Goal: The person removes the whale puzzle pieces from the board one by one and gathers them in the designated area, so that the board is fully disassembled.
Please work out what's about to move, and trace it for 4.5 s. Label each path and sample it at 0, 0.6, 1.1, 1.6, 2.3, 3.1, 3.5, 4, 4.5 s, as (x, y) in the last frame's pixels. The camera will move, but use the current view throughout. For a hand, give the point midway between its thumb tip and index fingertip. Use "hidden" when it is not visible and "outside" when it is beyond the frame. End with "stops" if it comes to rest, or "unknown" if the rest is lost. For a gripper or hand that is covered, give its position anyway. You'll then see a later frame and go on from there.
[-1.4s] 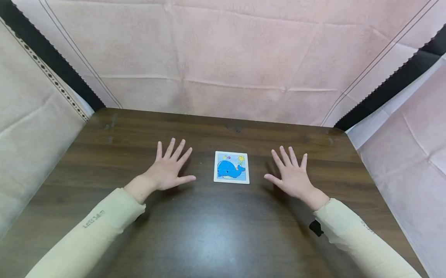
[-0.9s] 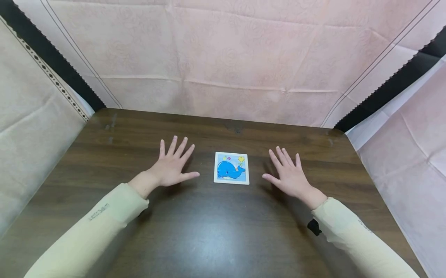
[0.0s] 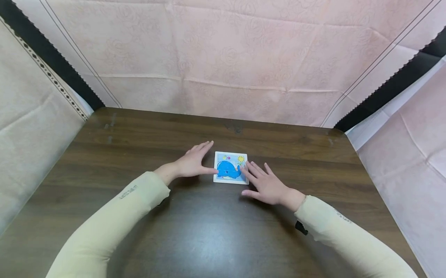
light blue corner puzzle piece: (222, 158) (222, 158) (222, 158) (222, 159) (222, 159) (221, 158) (217, 156) (200, 152) (182, 152)
left hand: (214, 156) (217, 157) (220, 158) (221, 152) (220, 153) (219, 156) (214, 153) (196, 148) (178, 148)

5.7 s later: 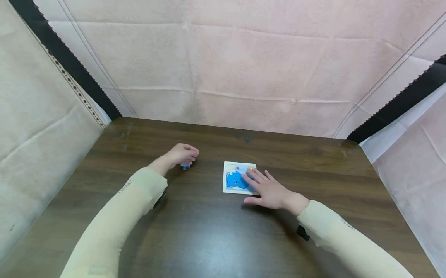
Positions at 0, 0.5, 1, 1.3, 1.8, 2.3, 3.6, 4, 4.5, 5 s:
left hand: (196, 153) (222, 159) (232, 164) (233, 163) (232, 163) (235, 163) stops
right hand: (241, 188) (250, 199) unknown

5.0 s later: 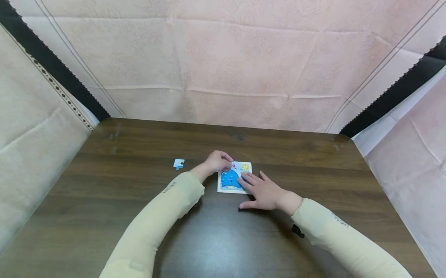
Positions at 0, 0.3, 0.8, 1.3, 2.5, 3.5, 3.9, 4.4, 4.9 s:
puzzle piece with pink spot: (236, 166) (235, 166) (236, 153) (213, 151) (197, 163) stops
left hand: (231, 164) (231, 164) (229, 153) (207, 149) (191, 159) (203, 153) (223, 157) (235, 161) (238, 161)

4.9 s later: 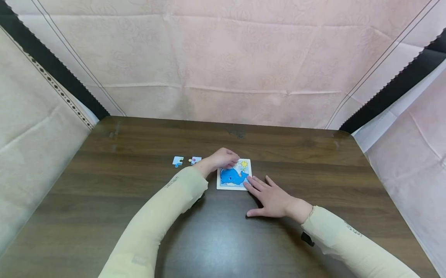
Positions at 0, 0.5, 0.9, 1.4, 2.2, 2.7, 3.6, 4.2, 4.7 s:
yellow sun puzzle piece: (244, 164) (244, 164) (244, 164) (245, 164) (245, 162) (233, 155) (212, 156) (211, 161) (210, 161)
left hand: (237, 158) (238, 158) (238, 158) (240, 159) (241, 159) (230, 150) (208, 151) (207, 156) (206, 156)

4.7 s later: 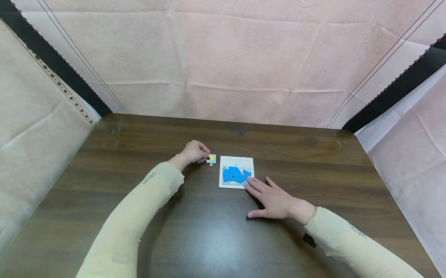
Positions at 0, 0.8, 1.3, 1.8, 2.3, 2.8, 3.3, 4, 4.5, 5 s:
left hand: (207, 154) (221, 159) (224, 163) (225, 163) (226, 167) stops

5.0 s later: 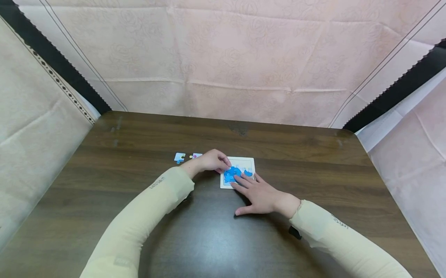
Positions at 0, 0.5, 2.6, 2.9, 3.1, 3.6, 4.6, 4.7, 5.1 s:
blue whale-head puzzle piece: (229, 171) (229, 171) (181, 166) (178, 169) (178, 170) (180, 171) (180, 171) hidden hidden
left hand: (229, 168) (228, 167) (177, 162) (176, 164) (175, 165) (174, 163) (218, 158) (222, 159) (230, 163)

